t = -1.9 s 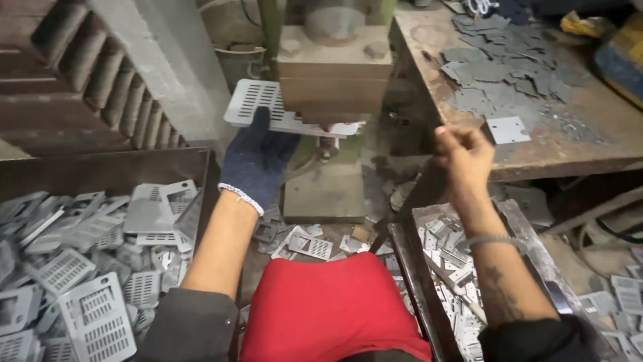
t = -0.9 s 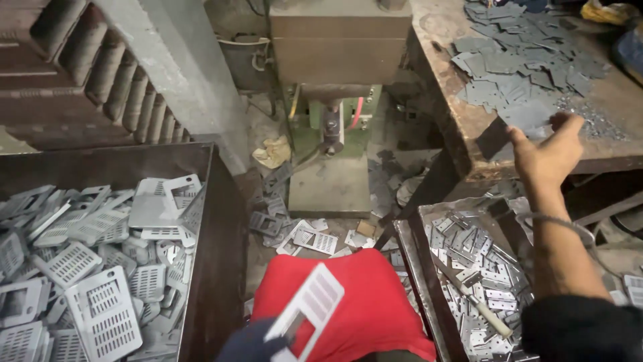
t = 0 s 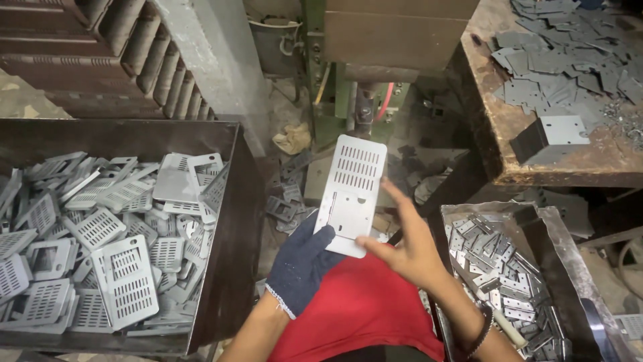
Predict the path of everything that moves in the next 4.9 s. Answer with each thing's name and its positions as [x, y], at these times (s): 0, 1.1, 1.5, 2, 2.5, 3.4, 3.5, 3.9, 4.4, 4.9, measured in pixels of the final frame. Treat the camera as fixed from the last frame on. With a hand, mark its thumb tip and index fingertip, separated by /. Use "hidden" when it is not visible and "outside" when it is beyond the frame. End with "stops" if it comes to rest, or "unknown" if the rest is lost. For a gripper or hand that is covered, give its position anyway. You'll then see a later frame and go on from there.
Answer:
grey slotted metal panel: [352, 194] [366, 195] [367, 194] [367, 194] [392, 172] [377, 114] stops
small grey notched metal plate: [351, 214] [360, 217] [361, 216] [360, 214] [381, 198] [382, 124] [386, 123] [392, 114] [393, 116] [395, 109]
left hand: [326, 229]/[335, 211] [334, 228]/[340, 213] [335, 227]/[342, 211] [333, 225]/[341, 210] [347, 203]/[358, 185] [351, 135]/[358, 123] [351, 139]/[356, 123] [359, 135]/[358, 115] [360, 135]/[358, 110] [358, 127]/[355, 106]
right hand: [361, 240]/[378, 186] [388, 202]/[389, 190] [390, 201]/[389, 189] [389, 201]/[392, 189] [416, 182]/[418, 168] [413, 104]/[415, 100] [414, 101]/[416, 97] [419, 92]/[418, 89] [422, 92]/[422, 88] [423, 80]/[421, 79]

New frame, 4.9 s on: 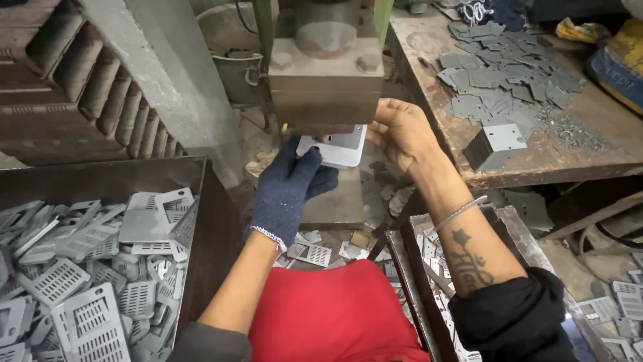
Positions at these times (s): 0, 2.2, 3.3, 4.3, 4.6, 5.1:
grey slotted metal panel: [89, 329] hidden [317, 266] [341, 243] [338, 236] [337, 197]
small steel hinge: hidden hidden [420, 209] [366, 241] [359, 243] [364, 209]
right hand: [368, 108]/[366, 106] [445, 240]/[460, 223] [429, 223]/[428, 217] [360, 253]/[360, 238] [370, 248]/[363, 239] [379, 219]/[375, 213]

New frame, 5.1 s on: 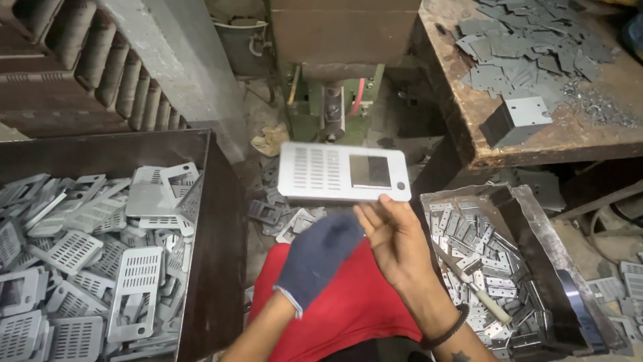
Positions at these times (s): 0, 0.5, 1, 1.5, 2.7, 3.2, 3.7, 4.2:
grey slotted metal panel: [344, 172] [318, 172] [313, 166] [305, 162] [296, 96] [301, 88] [310, 98] [291, 89]
small steel hinge: [371, 187] [346, 186] [340, 186] [334, 181] [334, 107] [335, 99] [341, 104] [317, 99]
left hand: [356, 239]/[354, 229] [305, 187]/[312, 176] [296, 183]/[302, 170] [284, 182]/[292, 169] [280, 96]/[292, 101] [270, 117]/[263, 93] [263, 114]/[268, 97] [245, 103]/[253, 96]
right hand: [386, 198]/[383, 191] [380, 200]/[369, 191] [376, 199]/[370, 190] [373, 192]/[366, 180] [371, 99]/[374, 102] [376, 99]/[375, 102] [384, 102]/[383, 105] [366, 104]/[366, 107]

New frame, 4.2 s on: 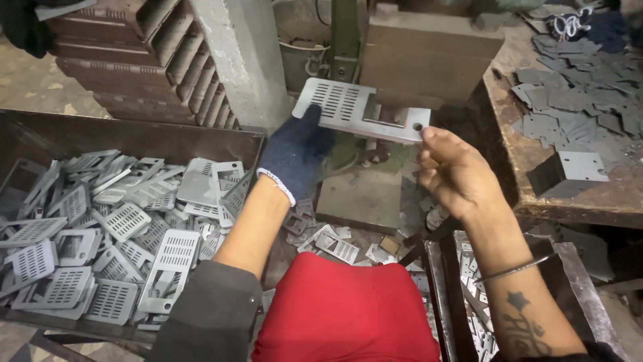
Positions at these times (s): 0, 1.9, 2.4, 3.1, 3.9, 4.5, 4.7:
grey slotted metal panel: [362, 111] hidden [364, 200] [379, 191] [379, 191] [412, 195] [430, 166]
small steel hinge: [384, 123] hidden hidden [356, 203] [355, 202] [386, 200] [401, 167]
small grey notched metal plate: [582, 166] [516, 150] [361, 222] [378, 215] [377, 214] [407, 214] [423, 185]
right hand: [431, 133]/[430, 136] [520, 175]/[554, 165] [364, 252]/[383, 208] [402, 201]/[404, 192] [401, 198]/[402, 192] [435, 201]/[434, 196] [455, 167]/[451, 160]

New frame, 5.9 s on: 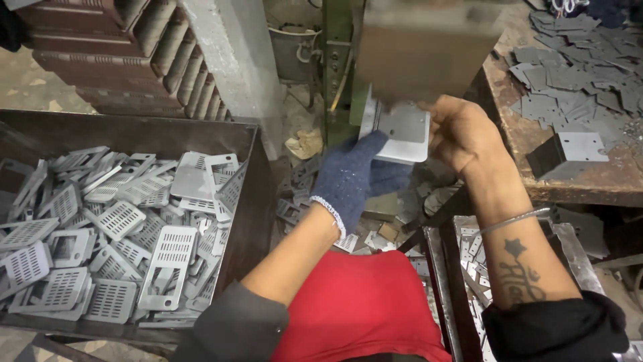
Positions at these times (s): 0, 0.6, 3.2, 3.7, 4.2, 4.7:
grey slotted metal panel: [168, 266] [168, 266] [156, 236] [298, 201] [317, 229] [316, 240]
left hand: [379, 137]/[391, 139] [371, 147]/[359, 128] [166, 196]/[180, 182] [280, 190]/[306, 180] [312, 240]/[319, 229] [309, 252]/[315, 244]

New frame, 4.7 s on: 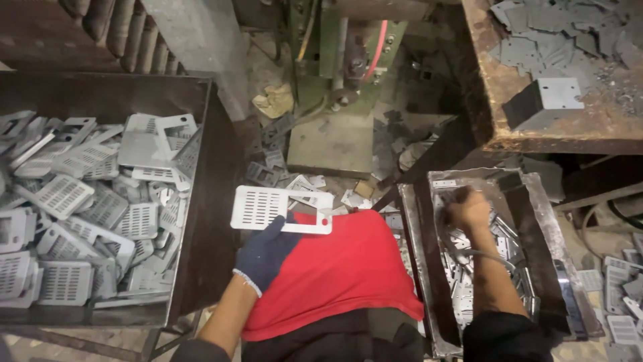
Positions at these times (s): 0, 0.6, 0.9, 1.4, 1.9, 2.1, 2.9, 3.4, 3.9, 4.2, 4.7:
grey slotted metal panel: [282, 210] [320, 234] [323, 233] [323, 233] [321, 227] [305, 202] [291, 166] [294, 157] [300, 141] [320, 63] [321, 41]
small steel hinge: hidden [396, 192] [352, 226] [353, 238] [335, 247] [327, 213] [319, 177] [323, 169] [331, 153] [353, 76] [357, 51]
left hand: [279, 222]/[284, 213] [314, 246]/[319, 235] [318, 247]/[323, 236] [319, 252]/[323, 239] [313, 246]/[318, 239] [303, 231]/[307, 220] [294, 185]/[289, 172] [282, 176]/[285, 162] [288, 163]/[289, 146] [306, 97]/[313, 77] [307, 51]/[313, 44]
right hand: [451, 203]/[462, 194] [408, 197]/[414, 191] [360, 232]/[358, 230] [353, 244]/[355, 236] [339, 255]/[342, 245] [349, 222]/[359, 204] [356, 184]/[353, 169] [365, 175]/[361, 160] [379, 159]/[375, 145] [403, 85]/[400, 81] [405, 48]/[407, 50]

